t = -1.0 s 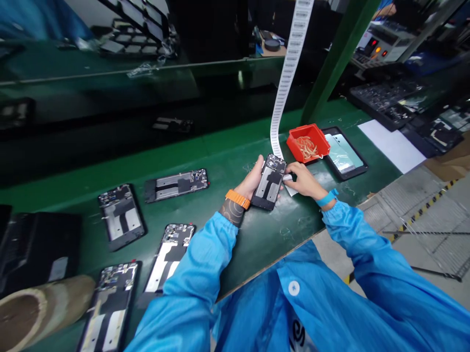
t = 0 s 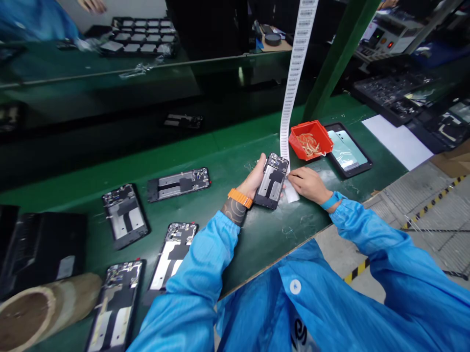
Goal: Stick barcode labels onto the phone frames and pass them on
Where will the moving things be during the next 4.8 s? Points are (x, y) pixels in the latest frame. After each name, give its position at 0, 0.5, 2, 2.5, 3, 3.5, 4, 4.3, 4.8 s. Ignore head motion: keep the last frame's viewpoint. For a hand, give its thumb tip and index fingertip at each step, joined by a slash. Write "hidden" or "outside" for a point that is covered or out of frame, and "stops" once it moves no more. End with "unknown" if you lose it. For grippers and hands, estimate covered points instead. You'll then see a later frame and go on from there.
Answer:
black phone frame: (272, 181) (242, 163) (252, 165) (194, 131) (121, 90) stops
black phone frame: (184, 121) (184, 121) (184, 121) (184, 121) (206, 112) (273, 134) (285, 158) (278, 159) (271, 159)
left hand: (263, 155)/(287, 172) (234, 146)/(253, 154) (236, 152)/(235, 151) unknown
right hand: (289, 180)/(286, 182) (263, 167)/(271, 172) (273, 156)/(272, 158) (265, 160)/(263, 166) (263, 166)/(261, 169) (273, 151)/(272, 145) (286, 147)/(282, 145) (284, 148)/(280, 144) (283, 148)/(278, 144)

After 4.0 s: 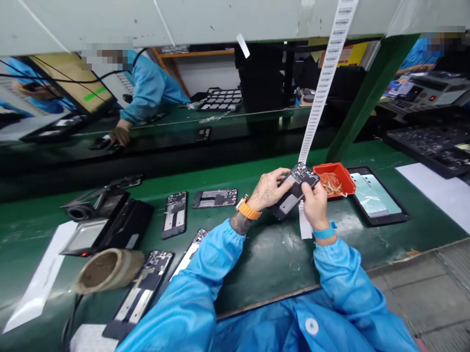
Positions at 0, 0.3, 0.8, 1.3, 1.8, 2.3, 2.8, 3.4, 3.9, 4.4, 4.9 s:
black phone frame: (293, 191) (288, 191) (284, 190) (287, 193) (286, 193) (284, 194) (278, 195) (273, 191) (281, 191) (281, 192) (274, 191)
left hand: (293, 183)/(294, 173) (282, 177)/(291, 174) (288, 185)/(291, 180) (291, 187)/(293, 184) (289, 182)/(294, 187) (288, 180)/(292, 190) (280, 175)/(300, 181) (272, 169)/(293, 173) (275, 172)/(295, 179) (278, 172)/(295, 179) (269, 168)/(293, 173)
right hand: (304, 182)/(302, 180) (302, 182)/(300, 179) (301, 182)/(299, 179) (307, 182)/(304, 177) (308, 181)/(304, 177) (304, 182)/(300, 178) (289, 188)/(292, 179) (292, 191)/(292, 183) (291, 191)/(289, 186) (293, 191)/(292, 190) (292, 192)/(292, 188)

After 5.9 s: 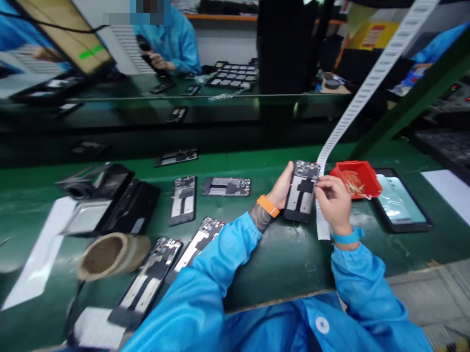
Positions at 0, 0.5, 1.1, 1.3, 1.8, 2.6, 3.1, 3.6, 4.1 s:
black phone frame: (302, 191) (302, 192) (303, 191) (301, 187) (303, 180) (305, 196) (308, 198) (309, 198) (310, 195)
left hand: (293, 163)/(319, 170) (293, 163)/(316, 168) (292, 162)/(316, 167) (291, 161)/(317, 171) (301, 164)/(297, 162) (311, 175)/(319, 186) (316, 179)/(321, 188) (313, 177)/(320, 186) (313, 174)/(320, 183)
right hand: (318, 188)/(318, 188) (318, 188)/(319, 186) (315, 188)/(321, 178) (313, 188)/(321, 178) (306, 192)/(310, 195) (325, 209)/(319, 202) (324, 211)/(317, 204) (322, 207)/(317, 203) (321, 207)/(315, 202)

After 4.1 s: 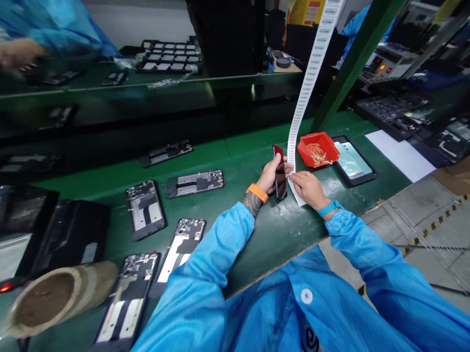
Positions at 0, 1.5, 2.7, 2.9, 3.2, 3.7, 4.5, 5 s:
black phone frame: (280, 172) (253, 151) (169, 106) (161, 101) stops
left hand: (278, 152)/(286, 160) (233, 130)/(264, 132) unknown
right hand: (292, 181)/(286, 179) (258, 181)/(261, 181) (278, 161)/(275, 161) (280, 164)/(277, 164) (292, 161)/(291, 161) (295, 184)/(291, 179) (294, 183)/(289, 179) (297, 185)/(294, 186)

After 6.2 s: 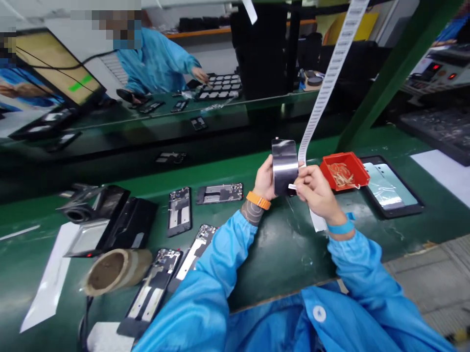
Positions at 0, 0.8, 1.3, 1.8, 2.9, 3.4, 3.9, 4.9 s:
black phone frame: (285, 167) (280, 165) (286, 172) (294, 180) (234, 111) (218, 113) stops
black phone frame: (171, 157) (171, 157) (171, 157) (171, 157) (171, 157) (171, 157) (212, 135) (294, 185)
small white barcode label: (292, 187) (284, 192) hidden hidden hidden hidden hidden hidden
left hand: (272, 151)/(298, 158) (272, 153)/(296, 160) (284, 155)/(289, 160) (295, 175)/(297, 163) (240, 111)/(242, 112) (217, 118)/(218, 120) (224, 143)/(219, 130) (297, 170)/(297, 172)
right hand: (295, 183)/(299, 178) (285, 190)/(290, 185) (294, 182)/(298, 174) (297, 178)/(302, 181) (303, 188)/(303, 185) unknown

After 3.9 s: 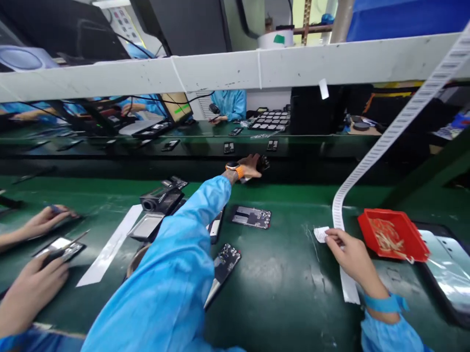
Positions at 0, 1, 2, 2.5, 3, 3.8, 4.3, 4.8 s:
black phone frame: (260, 164) (333, 237) (323, 232) hidden hidden (327, 249) (326, 254) (294, 225)
left hand: (267, 172)/(266, 161) (334, 218)/(334, 219) (307, 199)/(336, 217) unknown
right hand: (326, 236)/(324, 234) (344, 227)/(344, 222) (335, 238)/(335, 242) (329, 235)/(325, 232) (341, 237)/(341, 241) (347, 253)/(343, 244) (347, 255)/(341, 254) (321, 239)/(323, 229)

